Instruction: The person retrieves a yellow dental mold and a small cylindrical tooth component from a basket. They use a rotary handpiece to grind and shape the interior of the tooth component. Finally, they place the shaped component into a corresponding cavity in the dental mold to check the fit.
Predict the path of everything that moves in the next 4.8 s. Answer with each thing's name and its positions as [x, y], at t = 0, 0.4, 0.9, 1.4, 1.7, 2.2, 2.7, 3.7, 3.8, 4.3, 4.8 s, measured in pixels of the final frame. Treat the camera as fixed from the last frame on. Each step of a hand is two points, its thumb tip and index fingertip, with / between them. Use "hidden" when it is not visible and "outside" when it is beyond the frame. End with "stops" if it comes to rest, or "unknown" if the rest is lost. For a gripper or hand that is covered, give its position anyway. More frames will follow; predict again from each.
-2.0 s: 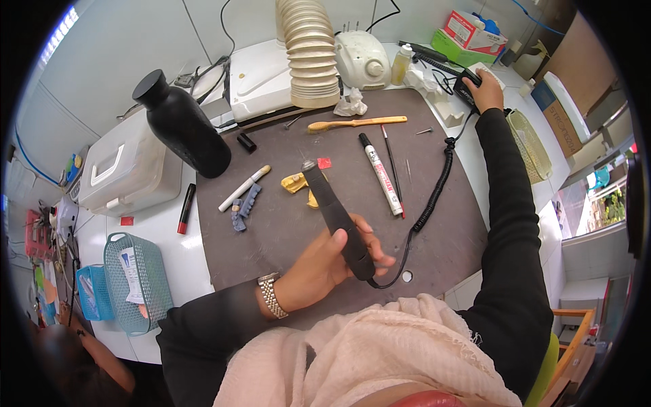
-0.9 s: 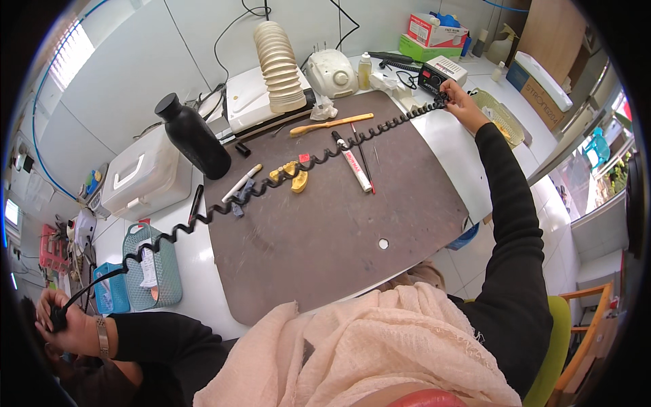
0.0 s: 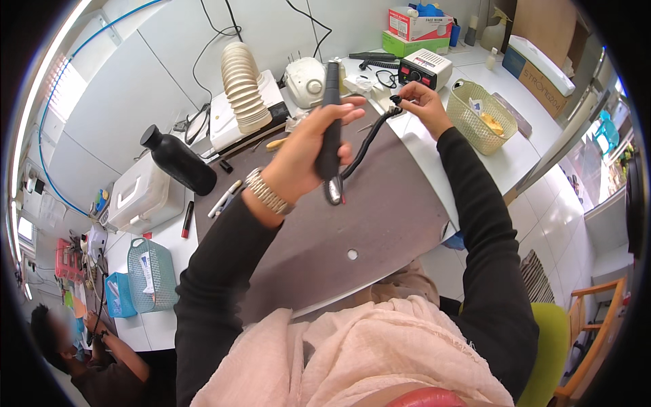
black rotary handpiece with coiled cord: [331, 122] [393, 120] [350, 97] [354, 105] [261, 134] [210, 135] [365, 227] [350, 152] [349, 154] [339, 129] [308, 162]
small ivory tooth crown: hidden hidden hidden hidden hidden hidden hidden hidden hidden [269, 181] [278, 193]
left hand: [344, 106]/[359, 105] [401, 114]/[401, 118] [358, 82]/[359, 85] [362, 85]/[377, 84] [240, 99]/[271, 97] [144, 124]/[200, 71] [347, 214]/[379, 205] [260, 192]/[257, 187] [258, 190]/[256, 185] [260, 186]/[267, 172] [271, 196]/[279, 187]
right hand: [400, 103]/[401, 97] [396, 109]/[397, 105] [403, 92]/[401, 91] [397, 107]/[395, 104] [398, 112]/[398, 107] [367, 278]/[347, 259] [323, 210]/[311, 203] [335, 162]/[325, 156] [334, 165]/[325, 159] [327, 146]/[326, 134] [298, 189]/[294, 169]

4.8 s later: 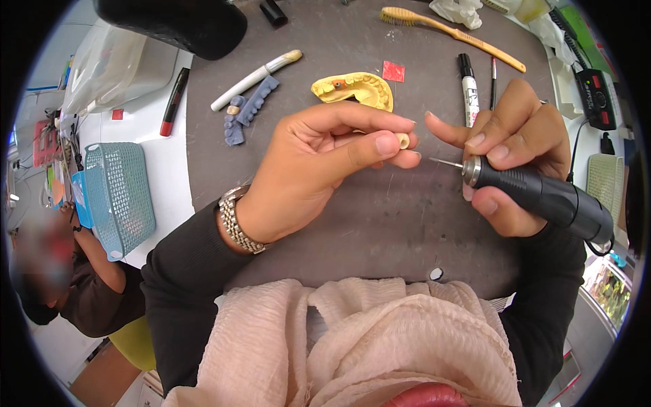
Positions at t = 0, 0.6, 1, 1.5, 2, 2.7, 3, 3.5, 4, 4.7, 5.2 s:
black rotary handpiece with coiled cord: [539, 195] [519, 203] [516, 211] [515, 211] [514, 207] [510, 213] stops
left hand: [385, 143]/[404, 122] [391, 151]/[411, 125] [396, 155]/[414, 127] [395, 156]/[408, 127] [395, 159]/[409, 129] [391, 161]/[406, 131] [392, 161]/[406, 131] [392, 159]/[406, 132] [393, 161]/[405, 136] [391, 163]/[401, 140] [394, 162]/[405, 135]
right hand: [472, 200]/[499, 161] [453, 189]/[473, 160] [446, 188]/[464, 163] [440, 185]/[459, 161] [434, 187]/[461, 160] [433, 188]/[454, 166] [433, 187]/[453, 164] [434, 187]/[454, 163] [432, 185]/[452, 164] [429, 188]/[452, 167] [433, 185]/[452, 162]

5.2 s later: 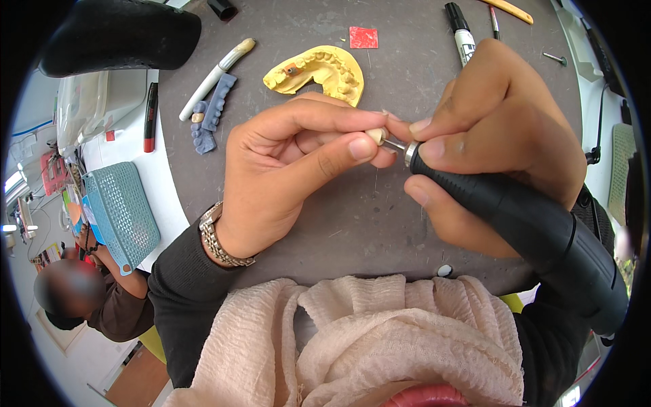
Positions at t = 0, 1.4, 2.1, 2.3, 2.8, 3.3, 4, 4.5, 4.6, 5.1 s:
left hand: [364, 156]/[373, 120] [354, 160]/[366, 114] [358, 159]/[356, 101] [359, 161]/[357, 101] [361, 164]/[357, 109] [361, 159]/[357, 121] [363, 160]/[359, 120] [362, 161]/[361, 115] stops
right hand: [420, 181]/[433, 156] [423, 187]/[442, 153] [421, 171]/[422, 160] [421, 170]/[422, 159] [416, 171]/[421, 161] [420, 169]/[426, 160] [418, 173]/[431, 164] [426, 182]/[443, 162] [426, 181]/[439, 161] [427, 178]/[433, 165]

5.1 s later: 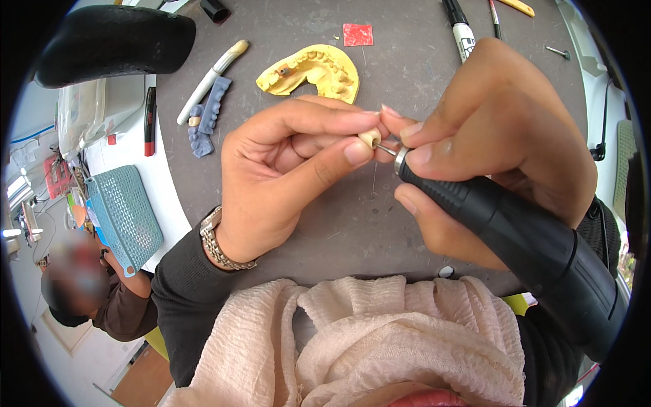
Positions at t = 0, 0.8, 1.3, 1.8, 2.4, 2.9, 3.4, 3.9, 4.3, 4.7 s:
black rotary handpiece with coiled cord: [521, 232] [537, 208] [533, 207] [532, 213] [528, 231] [527, 237] [529, 236] [519, 236] stops
small ivory tooth crown: [370, 138] [363, 131] [360, 127] [364, 135] [370, 139] [376, 140] stops
left hand: [362, 160]/[353, 118] [344, 158]/[361, 110] [340, 152]/[362, 106] [341, 156]/[355, 118] [347, 163]/[360, 125] [354, 161]/[359, 120] [361, 154]/[360, 115] [358, 158]/[358, 108] [360, 158]/[359, 110] [355, 156]/[355, 116]
right hand: [420, 179]/[421, 168] [445, 188]/[464, 142] [439, 191]/[459, 141] [435, 194]/[452, 153] [422, 195]/[441, 168] [424, 181]/[431, 168] [422, 181]/[436, 169] [417, 180]/[429, 168] [414, 180]/[429, 167] [420, 186]/[433, 168]

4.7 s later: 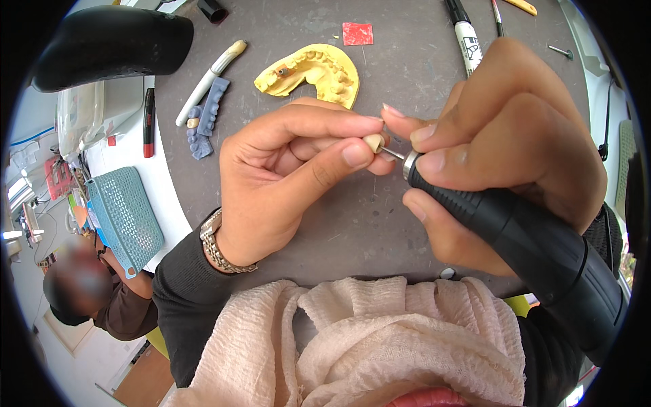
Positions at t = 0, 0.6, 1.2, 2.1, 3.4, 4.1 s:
black rotary handpiece with coiled cord: [524, 238] [518, 243] [517, 234] [556, 199] [549, 212] [541, 212]
small ivory tooth crown: [374, 142] [373, 146] [370, 146] [348, 146] [342, 138] [359, 146]
left hand: [353, 158]/[353, 118] [358, 161]/[356, 114] [357, 162]/[355, 123] [326, 160]/[338, 126] [322, 153]/[352, 109] [340, 163]/[357, 118]
right hand: [419, 188]/[432, 172] [419, 185]/[428, 174] [424, 191]/[433, 171] [482, 197]/[518, 153] [463, 219]/[498, 170] [439, 213]/[473, 165]

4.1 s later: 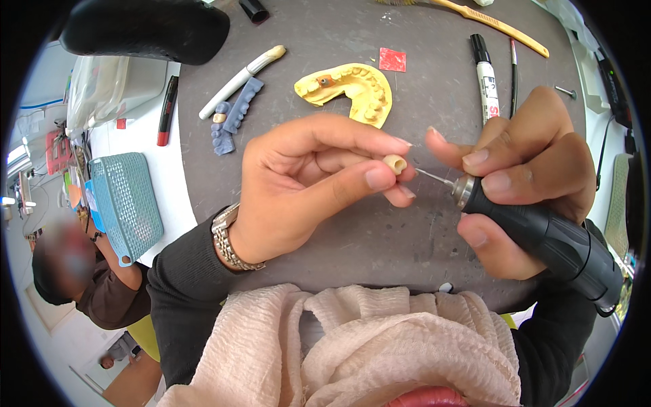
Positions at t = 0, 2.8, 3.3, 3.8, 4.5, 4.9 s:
black rotary handpiece with coiled cord: [542, 231] [533, 252] stops
small ivory tooth crown: [395, 164] [407, 174] stops
left hand: [377, 176]/[394, 138] [392, 195]/[403, 167] [387, 187]/[413, 158] unknown
right hand: [457, 229]/[493, 190] [436, 219]/[467, 199] stops

